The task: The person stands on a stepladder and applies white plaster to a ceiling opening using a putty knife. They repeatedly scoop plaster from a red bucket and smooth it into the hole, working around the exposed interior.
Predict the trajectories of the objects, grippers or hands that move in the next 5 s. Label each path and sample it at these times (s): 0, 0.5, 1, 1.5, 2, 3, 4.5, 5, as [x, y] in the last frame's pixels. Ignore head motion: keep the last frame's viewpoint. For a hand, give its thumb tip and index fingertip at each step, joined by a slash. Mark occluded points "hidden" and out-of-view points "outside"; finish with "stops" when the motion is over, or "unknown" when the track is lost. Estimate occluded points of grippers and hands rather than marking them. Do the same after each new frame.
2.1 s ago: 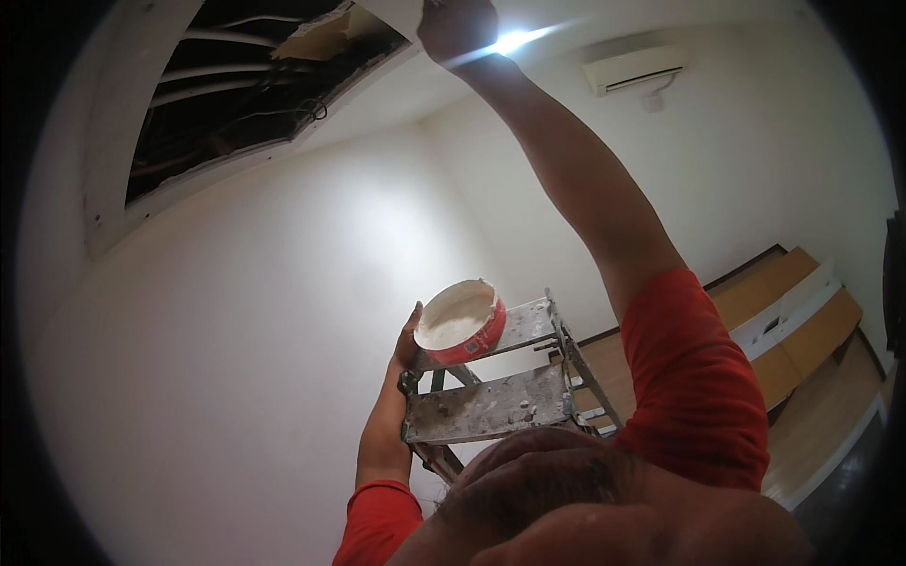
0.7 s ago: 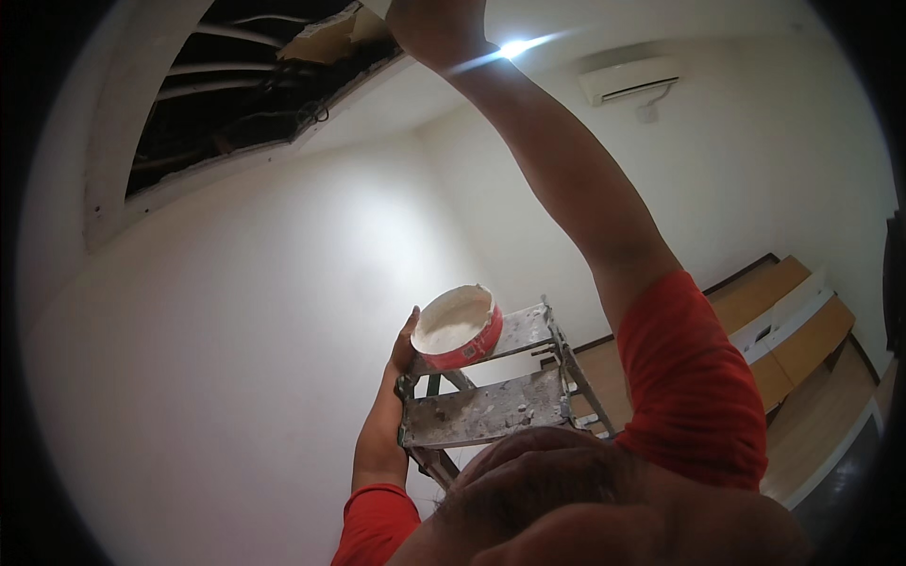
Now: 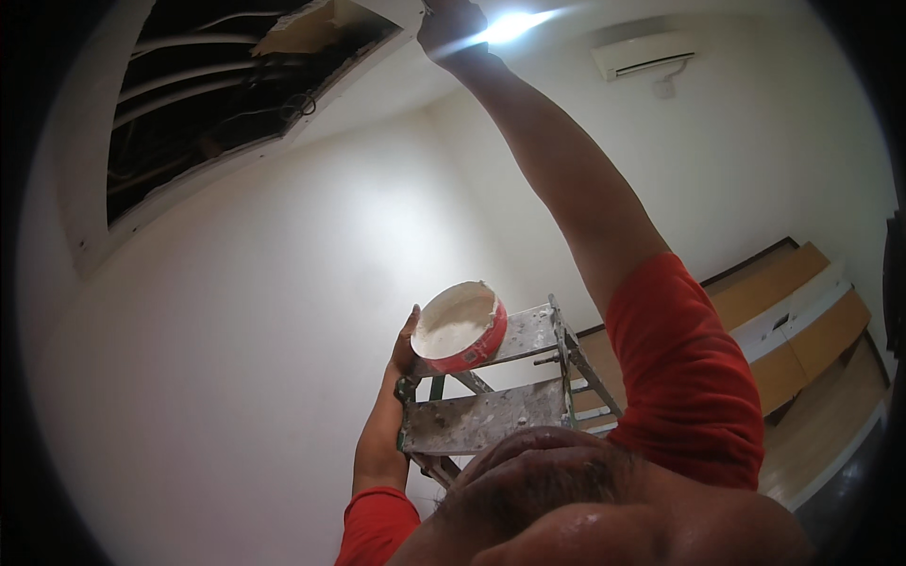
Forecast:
wide metal putty knife: [423, 7] [456, 32] [482, 43] hidden hidden outside hidden outside
right hand: [439, 14]/outside [459, 8]/[456, 0] outside outside outside outside outside outside

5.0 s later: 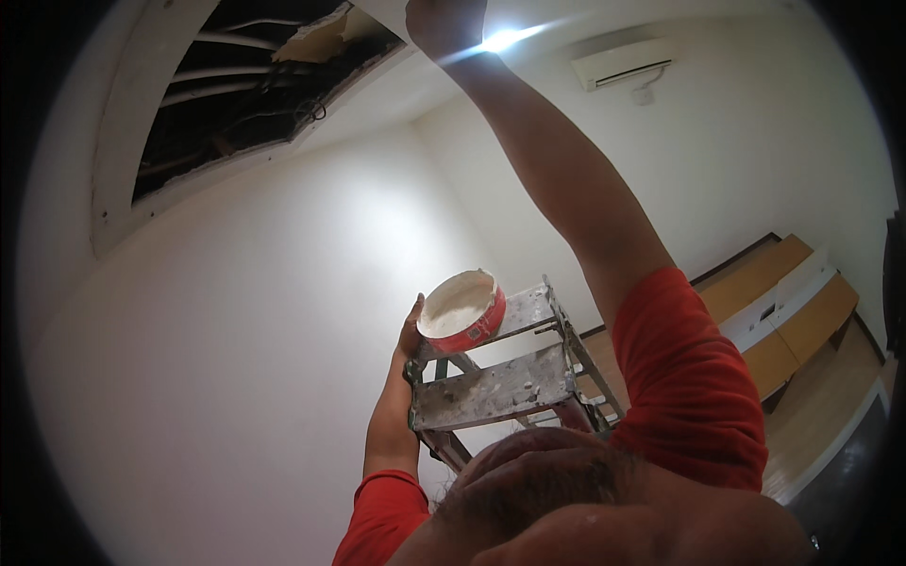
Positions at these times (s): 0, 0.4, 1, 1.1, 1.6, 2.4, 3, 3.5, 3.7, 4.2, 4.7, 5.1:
wide metal putty knife: [388, 13] [358, 13] [375, 7] [356, 1] [367, 5] [362, 9] [421, 25] [442, 30] [395, 30] [384, 20] [373, 12] [450, 25]
right hand: outside outside outside outside outside outside outside [451, 21]/outside [424, 14]/outside [415, 20]/outside outside [451, 47]/[449, 38]

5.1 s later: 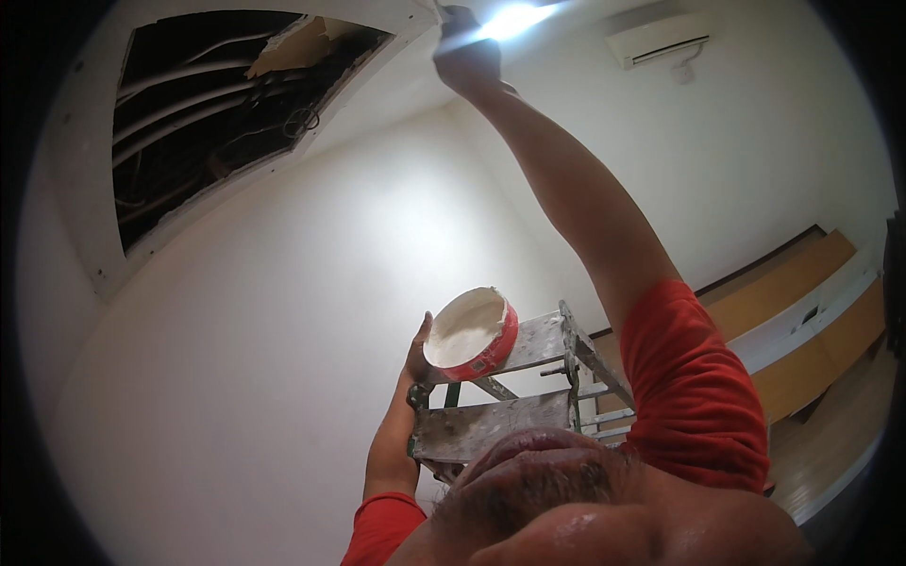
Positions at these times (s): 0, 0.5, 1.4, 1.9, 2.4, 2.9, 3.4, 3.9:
wide metal putty knife: [437, 10] [461, 51] hidden hidden hidden hidden hidden hidden
right hand: [443, 34]/[440, 25] [466, 31]/[465, 26] [452, 30]/[449, 17] [444, 28]/[442, 11] [423, 13]/outside [460, 21]/[457, 3] [437, 25]/[432, 9] [424, 14]/[420, 0]

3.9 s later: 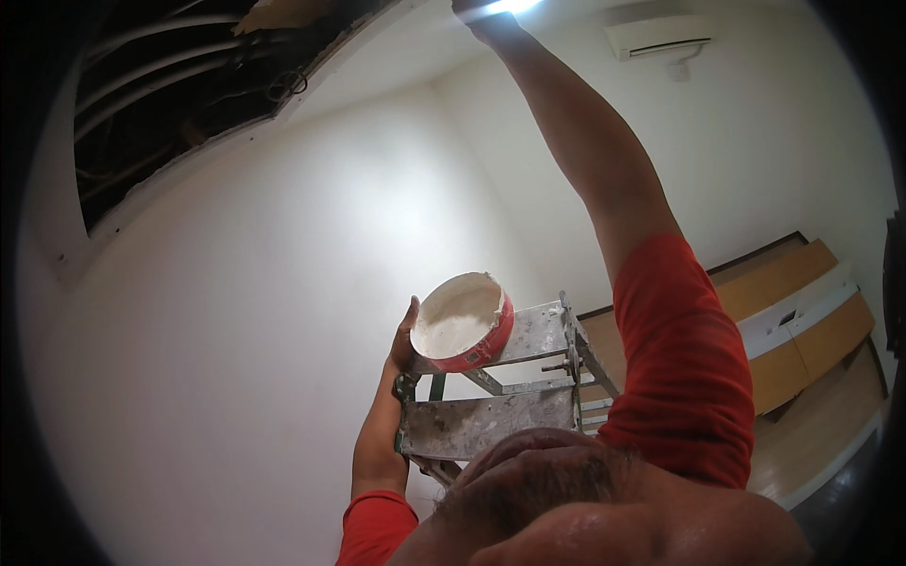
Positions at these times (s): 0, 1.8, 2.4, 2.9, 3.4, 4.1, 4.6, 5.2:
wide metal putty knife: hidden [298, 114] [463, 272] [492, 299] [420, 257] hidden hidden hidden
left hand: [411, 299]/[449, 302] [424, 294]/[465, 296] [420, 288]/[446, 295] [418, 287]/[444, 291] [444, 295]/[468, 289] [449, 281]/[478, 284] stops
right hand: outside [282, 105]/[284, 66] [477, 268]/[476, 259] [482, 311]/[485, 302] [407, 262]/[416, 236] unknown

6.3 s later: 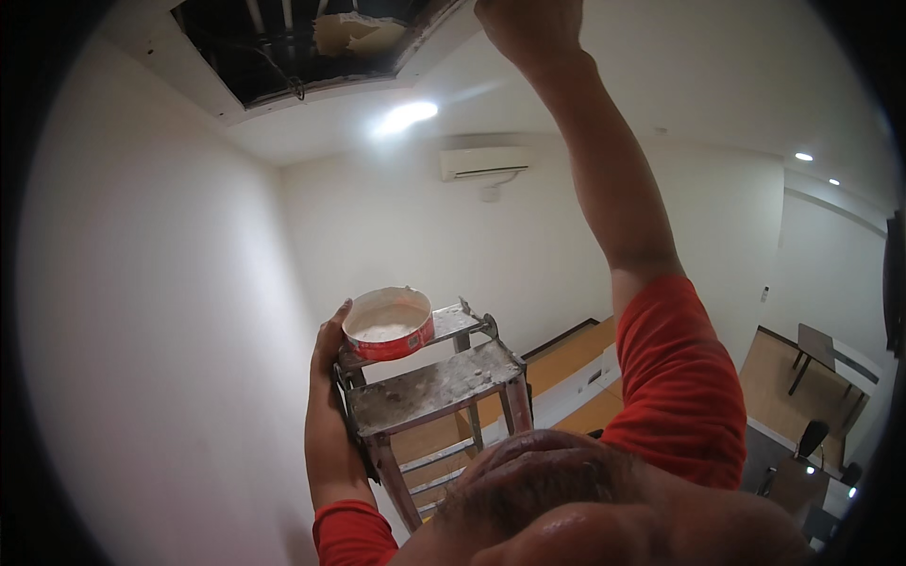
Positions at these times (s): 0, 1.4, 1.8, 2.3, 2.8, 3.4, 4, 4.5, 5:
right hand: outside outside [648, 8]/outside [615, 3]/outside [599, 9]/outside [586, 10]/outside outside [473, 23]/outside outside

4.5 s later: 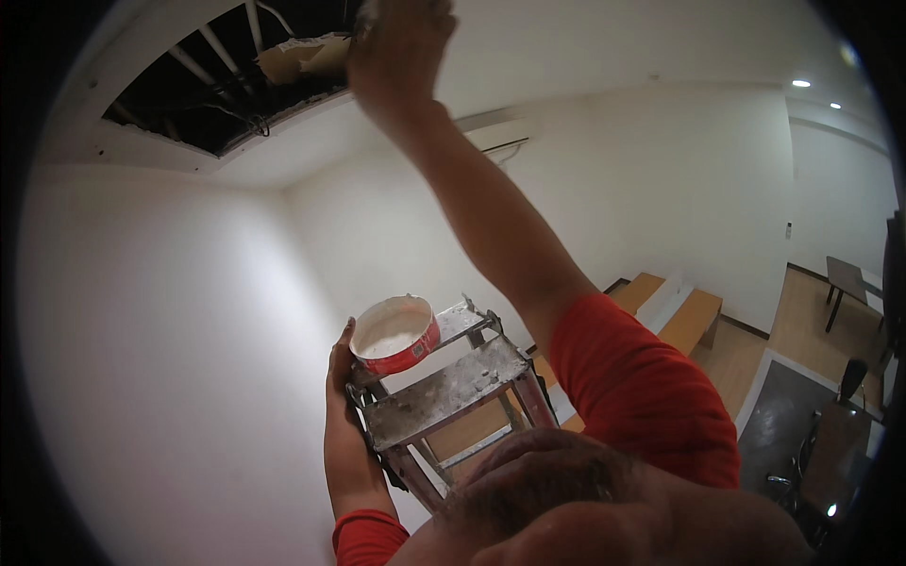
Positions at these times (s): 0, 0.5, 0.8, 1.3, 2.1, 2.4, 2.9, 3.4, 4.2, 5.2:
right hand: [389, 23]/outside outside outside outside outside outside outside outside outside outside

